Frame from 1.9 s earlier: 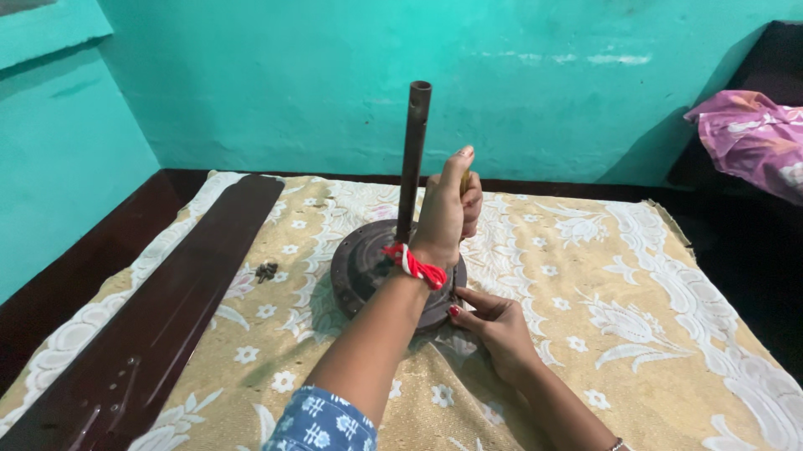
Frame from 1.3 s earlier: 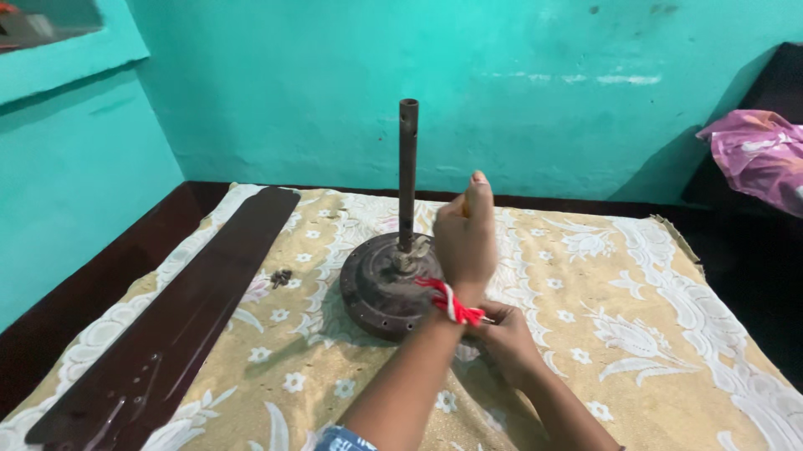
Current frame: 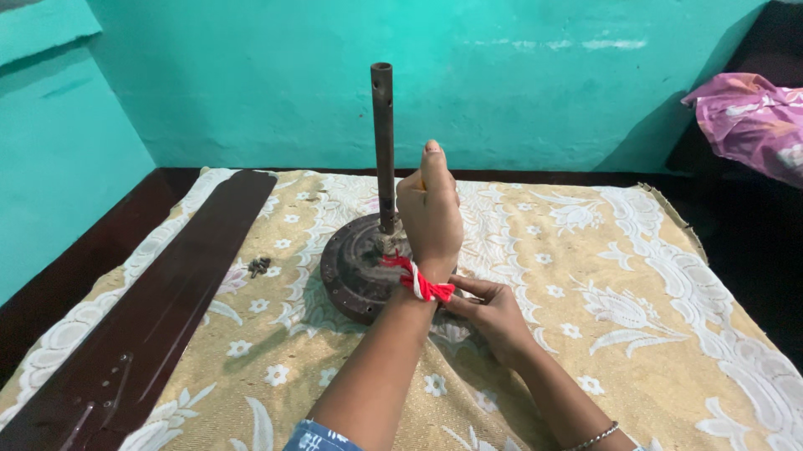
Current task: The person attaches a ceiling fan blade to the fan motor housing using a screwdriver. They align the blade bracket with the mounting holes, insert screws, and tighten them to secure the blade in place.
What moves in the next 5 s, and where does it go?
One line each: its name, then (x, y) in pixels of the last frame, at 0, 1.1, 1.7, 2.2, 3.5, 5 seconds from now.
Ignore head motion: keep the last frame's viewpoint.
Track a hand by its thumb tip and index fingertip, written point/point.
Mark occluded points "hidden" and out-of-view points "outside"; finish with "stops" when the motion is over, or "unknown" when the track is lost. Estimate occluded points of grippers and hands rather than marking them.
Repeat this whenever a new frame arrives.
yellow-handled screwdriver: (425, 188) (422, 199) (409, 196) (425, 191) (439, 242) (245, 372)
left hand: (429, 146)/(443, 204) (421, 147)/(438, 202) (414, 148)/(431, 201) (431, 144)/(440, 204) (445, 139)/(447, 196) (298, 318)/(292, 301)
right hand: (448, 299)/(444, 281) (448, 301)/(443, 279) (449, 301)/(443, 279) (449, 299)/(445, 279) (448, 294)/(444, 277) (297, 309)/(293, 291)

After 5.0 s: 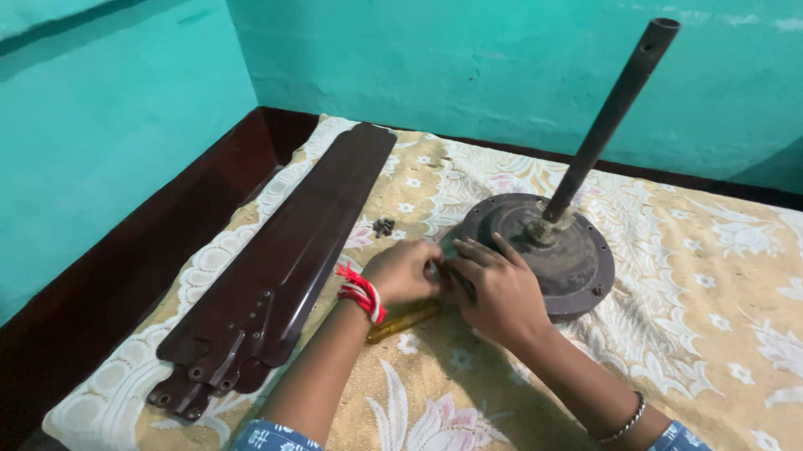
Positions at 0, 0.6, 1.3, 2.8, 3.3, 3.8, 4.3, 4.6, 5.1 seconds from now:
dark round fan motor with rod: (540, 247) (550, 247) (550, 246) (548, 244) (560, 250) (565, 245) stops
yellow-handled screwdriver: (389, 328) (369, 338) stops
left hand: (442, 286)/(436, 268) (477, 215)/(474, 213) (476, 228)/(472, 208) (486, 229)/(477, 213) (496, 246)/(482, 227) (486, 223)/(453, 199) (364, 226)/(326, 191) (343, 260)/(297, 210) (352, 263)/(297, 209)
right hand: (456, 280)/(452, 261) (563, 282)/(577, 244) (618, 273)/(647, 244) (625, 251)/(613, 259) (643, 250)/(622, 244) (552, 275)/(552, 233) (412, 230)/(412, 190) (383, 242)/(371, 207) (376, 237)/(371, 209)

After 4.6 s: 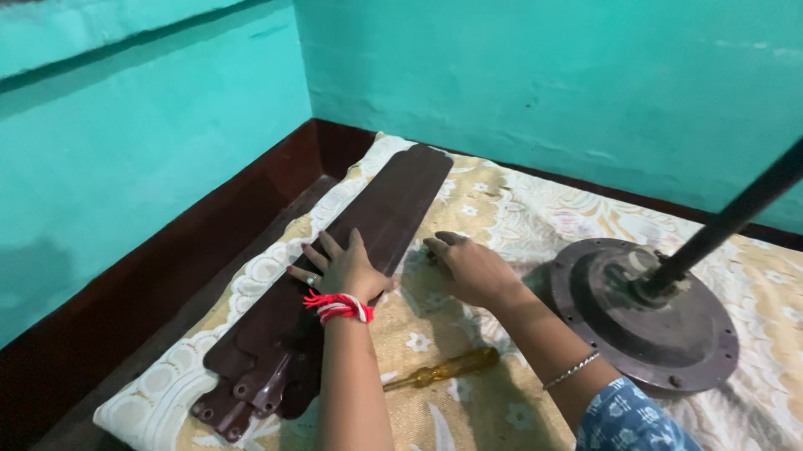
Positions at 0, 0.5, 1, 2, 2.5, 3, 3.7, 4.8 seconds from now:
dark round fan motor with rod: (641, 304) (641, 304) (641, 304) (641, 304) (641, 304) (641, 304) (641, 304) (596, 295)
dark brown fan blade: (351, 257) (358, 258) (376, 249) outside outside outside outside outside
left hand: (395, 289)/(352, 231) (403, 293)/(351, 230) (411, 272)/(364, 217) (733, 307)/(709, 151) outside outside (664, 294)/(637, 299) (518, 262)/(512, 285)
right hand: (440, 275)/(429, 236) (432, 268)/(428, 237) (443, 280)/(446, 225) (727, 271)/(725, 288) outside outside (768, 324)/(733, 334) (682, 306)/(659, 315)

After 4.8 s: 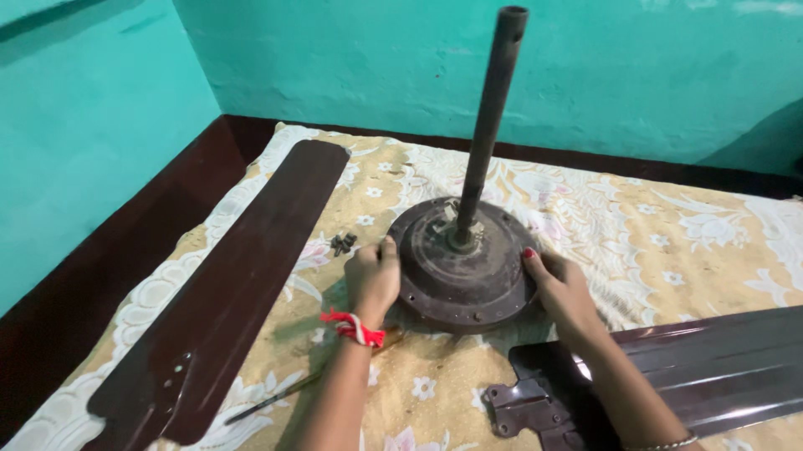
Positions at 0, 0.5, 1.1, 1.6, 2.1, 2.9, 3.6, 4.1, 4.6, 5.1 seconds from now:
dark brown fan blade: (684, 376) (684, 376) (726, 377) (745, 420) (749, 394) (714, 376) (649, 337) stops
left hand: (390, 236)/(391, 260) (392, 229)/(370, 215) (572, 360)/(548, 348) (568, 353)/(537, 346) (566, 312)/(567, 292) (544, 310)/(552, 299) (419, 229)/(431, 218) (311, 256)/(308, 236) (311, 242)/(310, 235) (317, 234)/(313, 226)
right hand: (529, 252)/(519, 264) (578, 235)/(566, 240) outside/(593, 332) (631, 446)/(614, 337) (643, 326)/(667, 332) (626, 278)/(634, 293) (446, 254)/(445, 234) (368, 249)/(357, 238) (372, 235)/(369, 236) (352, 240)/(350, 232)

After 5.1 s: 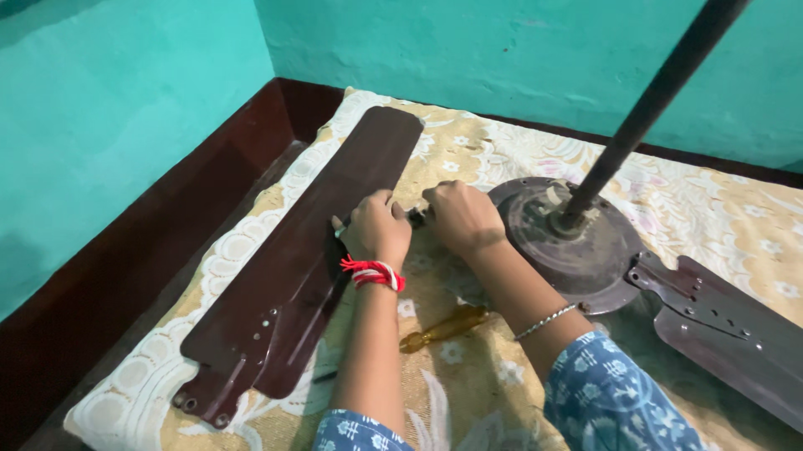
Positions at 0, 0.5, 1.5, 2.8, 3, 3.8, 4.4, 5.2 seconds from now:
yellow-handled screwdriver: (413, 342) (413, 342) (413, 342) (413, 342) (413, 342) (413, 342) (420, 349) (745, 138)
dark brown fan blade: (753, 351) (753, 351) outside outside outside outside outside outside
small dark screw: hidden hidden (767, 275) (648, 253) (645, 257) (652, 258) (649, 259) (638, 258)
left hand: (398, 203)/(393, 195) (621, 232)/(638, 224) (688, 322)/(713, 339) (668, 318)/(674, 327) (678, 327)/(697, 323) (690, 314)/(702, 331) (458, 353)/(445, 321) (767, 161)/(792, 88)
right hand: (434, 212)/(431, 204) (649, 256)/(645, 229) (765, 282)/(767, 266) (663, 263)/(655, 245) (662, 264)/(651, 247) (664, 268)/(653, 259) (658, 268)/(654, 256) (649, 269)/(640, 252)

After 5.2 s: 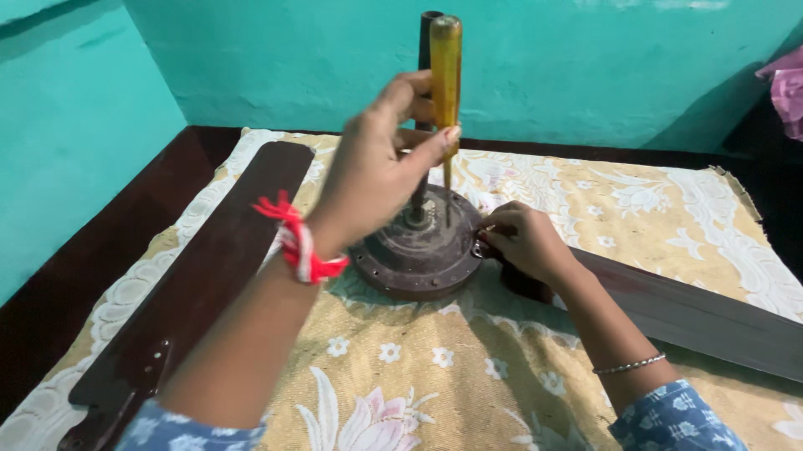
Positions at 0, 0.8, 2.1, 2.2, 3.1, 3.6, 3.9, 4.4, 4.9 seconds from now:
yellow-handled screwdriver: (447, 119) (477, 152) (468, 148) (469, 148) (504, 136) (530, 138) (544, 126) (535, 136) (512, 130)
left hand: (455, 132)/(455, 81) (485, 156)/(468, 129) (477, 151)/(456, 122) (477, 153)/(456, 127) (529, 110)/(513, 59) (561, 116)/(567, 64) (562, 128)/(572, 82) (554, 139)/(574, 85) (527, 120)/(528, 53)

